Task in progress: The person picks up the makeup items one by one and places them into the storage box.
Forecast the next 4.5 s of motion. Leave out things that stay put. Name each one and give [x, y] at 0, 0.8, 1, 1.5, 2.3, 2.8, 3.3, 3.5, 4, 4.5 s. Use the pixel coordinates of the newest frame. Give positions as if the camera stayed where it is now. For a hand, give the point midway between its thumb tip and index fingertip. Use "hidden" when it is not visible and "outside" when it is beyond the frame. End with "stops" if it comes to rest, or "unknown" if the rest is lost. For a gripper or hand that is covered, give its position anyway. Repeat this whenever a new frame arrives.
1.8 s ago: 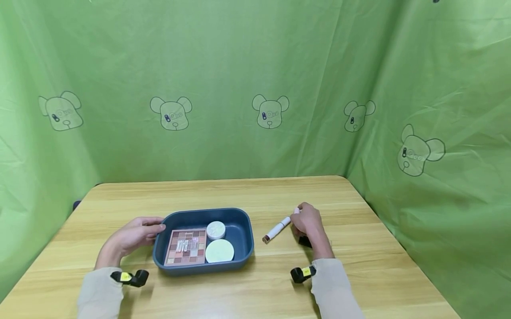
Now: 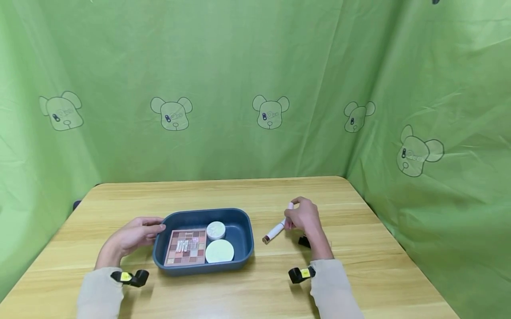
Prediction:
pink lip gloss with pale cap: [290, 216] [277, 214] [274, 214] [271, 213] [264, 214] [259, 215] [254, 216] [252, 217] [249, 219] [246, 221]
right hand: [301, 207] [289, 205] [285, 206] [283, 204] [275, 204] [270, 205] [265, 206] [264, 206] [260, 207] [258, 209]

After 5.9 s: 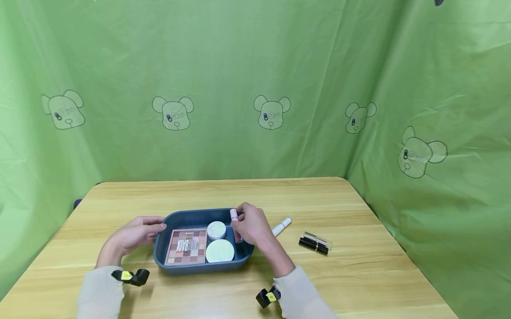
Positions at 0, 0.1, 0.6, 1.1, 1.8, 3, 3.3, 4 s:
right hand: [247, 215] [247, 216] [244, 219] [241, 222] [241, 224] [242, 227] [242, 226] [242, 230]

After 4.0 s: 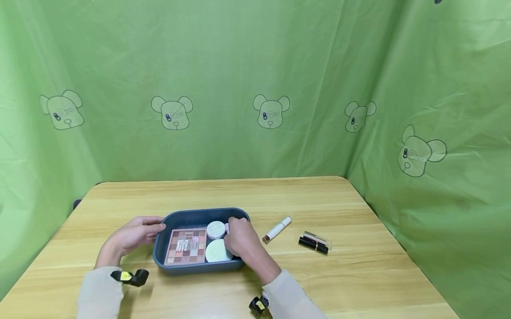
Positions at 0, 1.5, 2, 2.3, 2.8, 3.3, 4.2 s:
right hand: [242, 229] [238, 234] [238, 235] [239, 221] [250, 208] [261, 204] [276, 204]

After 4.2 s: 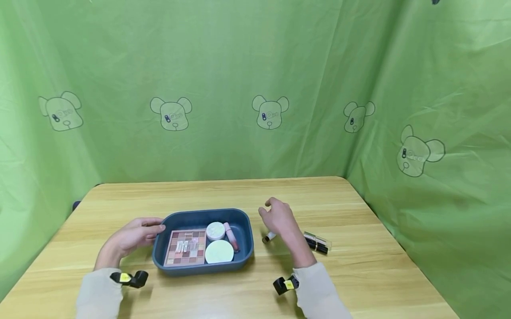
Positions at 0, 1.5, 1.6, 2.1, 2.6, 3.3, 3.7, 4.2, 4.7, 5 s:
right hand: [276, 204] [286, 226] [285, 227] [288, 222] [294, 223] [290, 229] [290, 230] [290, 229] stops

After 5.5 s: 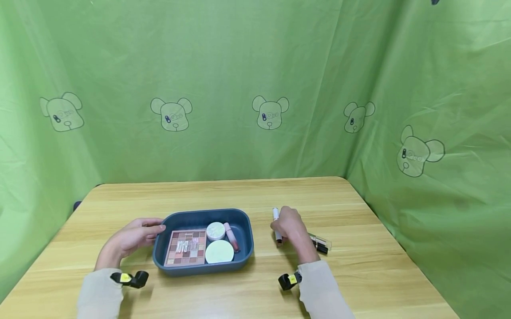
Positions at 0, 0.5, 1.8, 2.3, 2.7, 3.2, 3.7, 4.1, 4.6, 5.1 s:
white makeup stick with bronze end: [277, 226] [275, 223] [271, 218] [268, 217] [265, 215] [259, 215] [252, 218] [248, 221] [243, 225] [240, 229]
right hand: [291, 224] [288, 224] [283, 217] [280, 213] [277, 212] [270, 211] [264, 213] [260, 215] [255, 211] [251, 214]

